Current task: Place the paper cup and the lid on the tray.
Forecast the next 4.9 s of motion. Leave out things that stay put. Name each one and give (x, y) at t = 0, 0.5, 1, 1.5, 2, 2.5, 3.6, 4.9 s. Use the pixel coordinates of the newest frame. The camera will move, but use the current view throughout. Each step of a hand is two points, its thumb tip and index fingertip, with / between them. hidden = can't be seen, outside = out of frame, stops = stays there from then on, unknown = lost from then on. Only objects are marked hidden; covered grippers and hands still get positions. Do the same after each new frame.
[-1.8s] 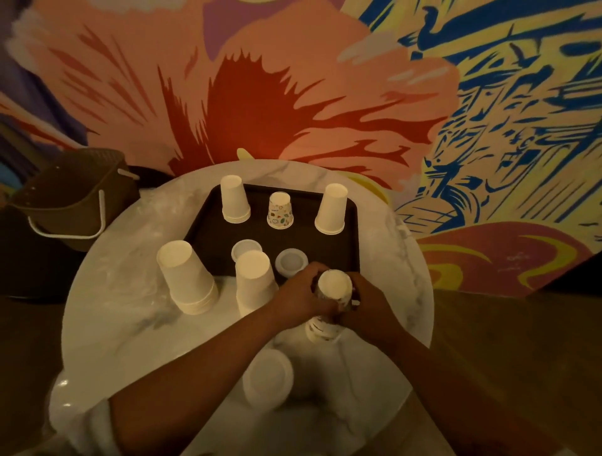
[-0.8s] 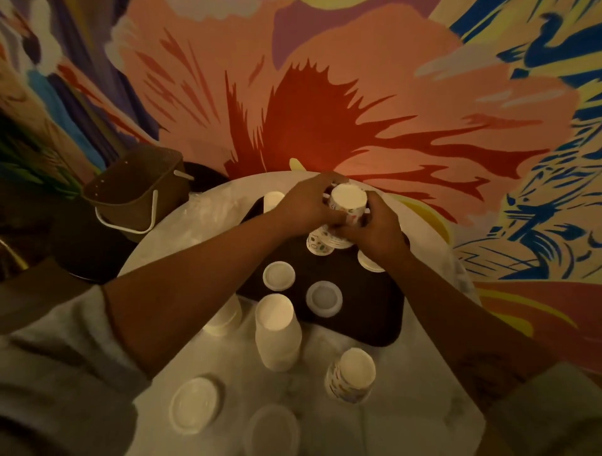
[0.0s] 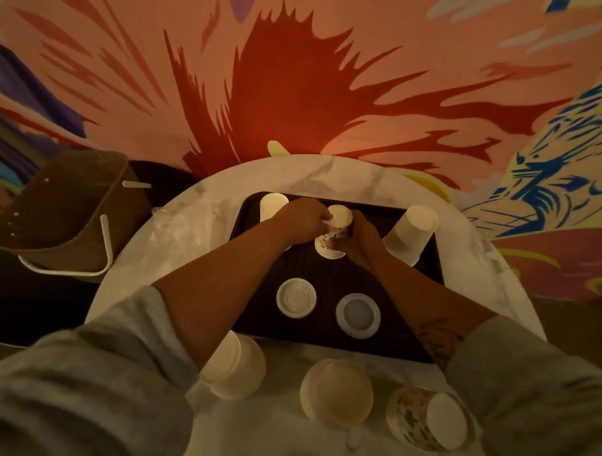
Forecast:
small stack of patterned paper cups: (335, 229) (349, 246) (369, 270) (369, 270) (369, 270) hidden hidden hidden
small stack of patterned paper cups: (431, 419) (431, 419) (431, 419) (431, 412) (446, 399) (441, 318) (337, 225) (341, 234)
left hand: (328, 226)/(329, 213) (393, 248)/(381, 234) outside/(475, 372) outside/(439, 399) (481, 445)/(455, 381) (483, 330)/(454, 281) (319, 237)/(331, 212) (463, 449)/(441, 388)
right hand: (326, 242)/(341, 215) (389, 284)/(373, 262) outside/(452, 384) outside/(434, 392) (452, 447)/(450, 381) (447, 341)/(446, 287) (337, 248)/(352, 223) (429, 449)/(427, 384)

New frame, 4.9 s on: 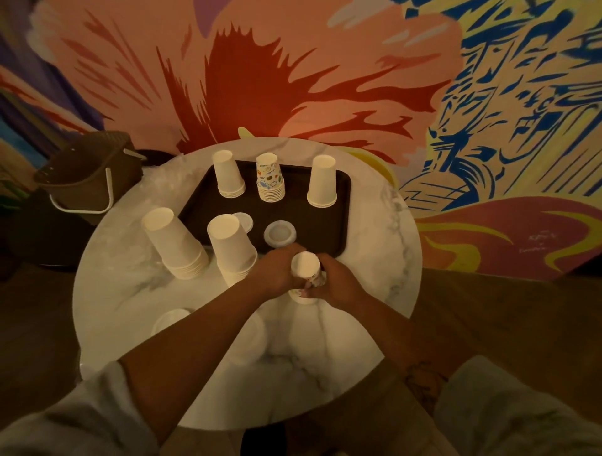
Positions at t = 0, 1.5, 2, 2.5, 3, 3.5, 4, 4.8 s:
small stack of patterned paper cups: (305, 275) (265, 146) (266, 162) stops
small stack of white paper cups: (229, 241) (229, 241) (229, 241) (229, 241) (230, 242) (232, 238) (224, 197) (204, 121)
left hand: (313, 285)/(308, 254) (263, 149)/(260, 126) (260, 166)/(262, 146) (235, 164)/(231, 147) (239, 249)/(224, 212) (239, 253)/(228, 218) (229, 208)/(221, 173) (203, 124)/(197, 101)
right hand: (299, 294)/(309, 262) (256, 158)/(270, 139) (270, 177)/(281, 163) (266, 224)/(261, 193) (238, 276)/(250, 236) (222, 264)/(243, 231) (212, 223)/(235, 192) (199, 141)/(217, 116)

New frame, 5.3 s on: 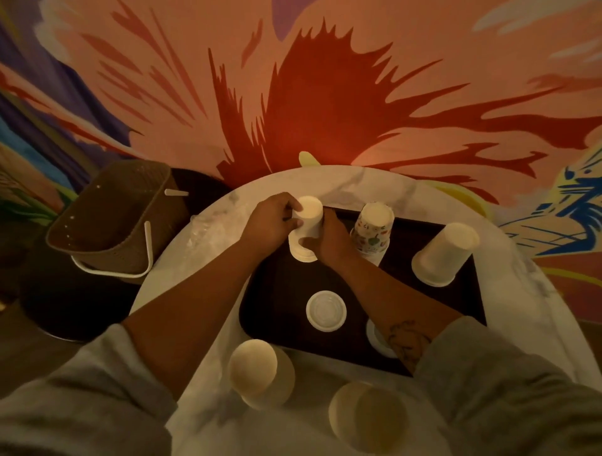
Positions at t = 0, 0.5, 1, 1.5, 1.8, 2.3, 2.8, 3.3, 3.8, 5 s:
small stack of white paper cups: (307, 224) (306, 241) (306, 241) (306, 241) (306, 241) (306, 241) hidden hidden hidden hidden
small stack of white paper cups: (371, 418) (371, 418) (371, 417) (384, 425) (392, 389) (333, 181) (310, 214) (303, 294) stops
small stack of white paper cups: hidden hidden hidden hidden (362, 405) (362, 405) (362, 405) (362, 405) (365, 402) (341, 224)
left hand: (299, 222)/(299, 209) (325, 259)/(331, 232) outside/(375, 374) (390, 448)/(385, 362) (402, 379)/(394, 292) (334, 184)/(325, 126) (298, 213)/(296, 192) (338, 279)/(346, 240) outside/(377, 374) (346, 230)/(337, 178)
right hand: (299, 240)/(316, 210) (358, 288)/(344, 272) (362, 450)/(364, 368) (360, 438)/(376, 359) (369, 396)/(374, 317) (311, 207)/(336, 160) (294, 237)/(311, 207) (367, 307)/(348, 283) (353, 441)/(365, 368) (323, 240)/(343, 189)

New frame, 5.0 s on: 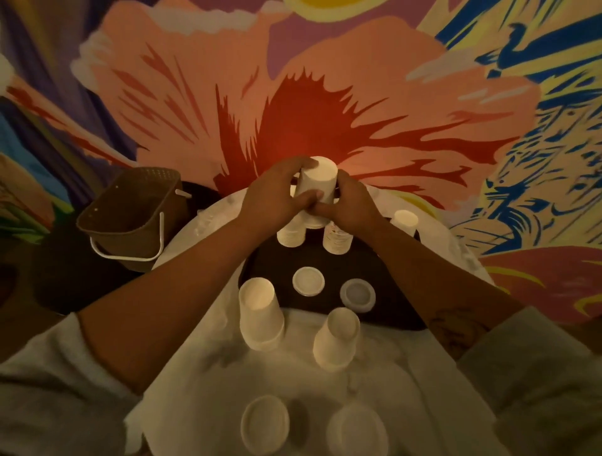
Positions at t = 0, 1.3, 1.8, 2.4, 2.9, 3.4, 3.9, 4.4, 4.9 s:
small stack of white paper cups: (317, 189) (288, 218) (288, 218) (288, 218) (288, 218) hidden hidden hidden hidden
small stack of white paper cups: (338, 337) (338, 337) (334, 336) (333, 298) (306, 176) (294, 181) (294, 196) (294, 206) (294, 206)
left hand: (320, 191)/(314, 160) (350, 295)/(350, 253) (345, 346)/(340, 300) (349, 281)/(335, 248) (315, 168)/(302, 135) (296, 184)/(289, 166) (299, 211)/(290, 177) (337, 346)/(344, 307) (336, 351)/(338, 314)
right hand: (305, 201)/(318, 172) (367, 325)/(348, 285) (322, 350)/(337, 316) (324, 298)/(336, 264) (300, 183)/(313, 157) (284, 192)/(299, 173) (304, 227)/(309, 212) (351, 358)/(334, 310) (325, 358)/(324, 317)

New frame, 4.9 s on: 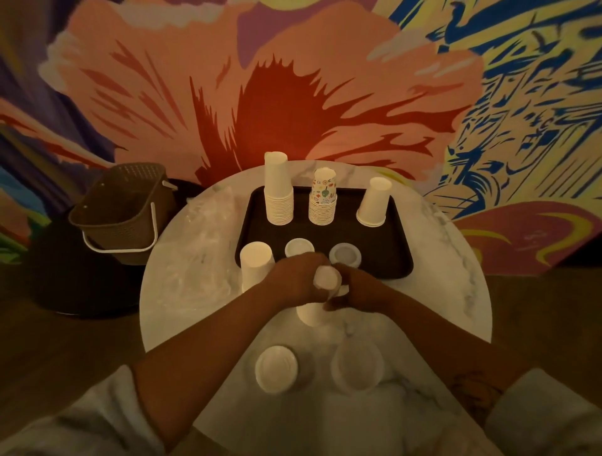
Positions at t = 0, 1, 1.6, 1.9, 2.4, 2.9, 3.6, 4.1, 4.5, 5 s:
small stack of white paper cups: (321, 293) (279, 155) (280, 173) stops
stack of wide white paper cups: (257, 263) (257, 263) (257, 263) (257, 263) (260, 278) (275, 283) (367, 209) (393, 157) (377, 182) (373, 191)
left hand: (332, 294)/(330, 266) (278, 147)/(270, 132) (278, 180)/(263, 154) (245, 210)/(254, 197) (254, 272)/(250, 245) (277, 293)/(265, 257) (373, 208)/(360, 177) (401, 158)/(388, 134) (384, 177)/(374, 156) (379, 191)/(371, 162)
right hand: (323, 304)/(318, 272) (273, 155)/(282, 136) (287, 184)/(295, 175) (295, 232)/(289, 215) (259, 298)/(267, 256) (264, 297)/(280, 259) (360, 215)/(375, 185) (389, 163)/(401, 141) (373, 187)/(383, 170) (370, 199)/(381, 184)

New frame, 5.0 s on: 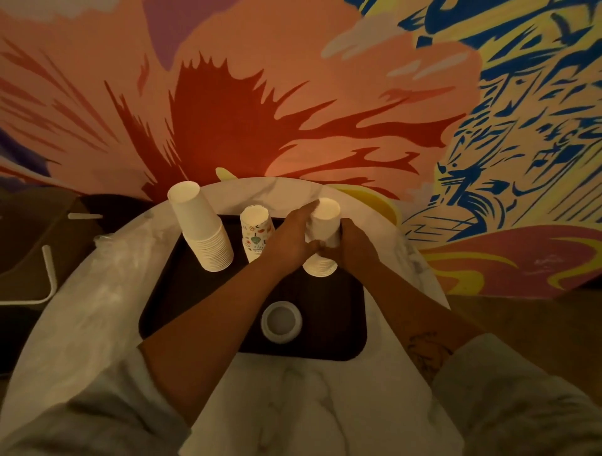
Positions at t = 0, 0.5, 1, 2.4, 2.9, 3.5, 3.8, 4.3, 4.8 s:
stack of translucent plastic lids: outside outside outside (269, 409) (281, 318) (284, 305) (282, 307) (275, 318) (275, 318)
left hand: (322, 242)/(314, 201) (255, 358)/(258, 322) outside (240, 421)/(233, 423) (265, 317)/(264, 319) (272, 308)/(266, 314) (268, 316)/(259, 319) (247, 450)/(231, 451) outside
right hand: (315, 248)/(335, 225) (290, 342)/(316, 315) outside (266, 419)/(289, 407) (282, 313)/(300, 314) (291, 296)/(306, 296) (291, 298)/(307, 302) (261, 426)/(292, 419) outside

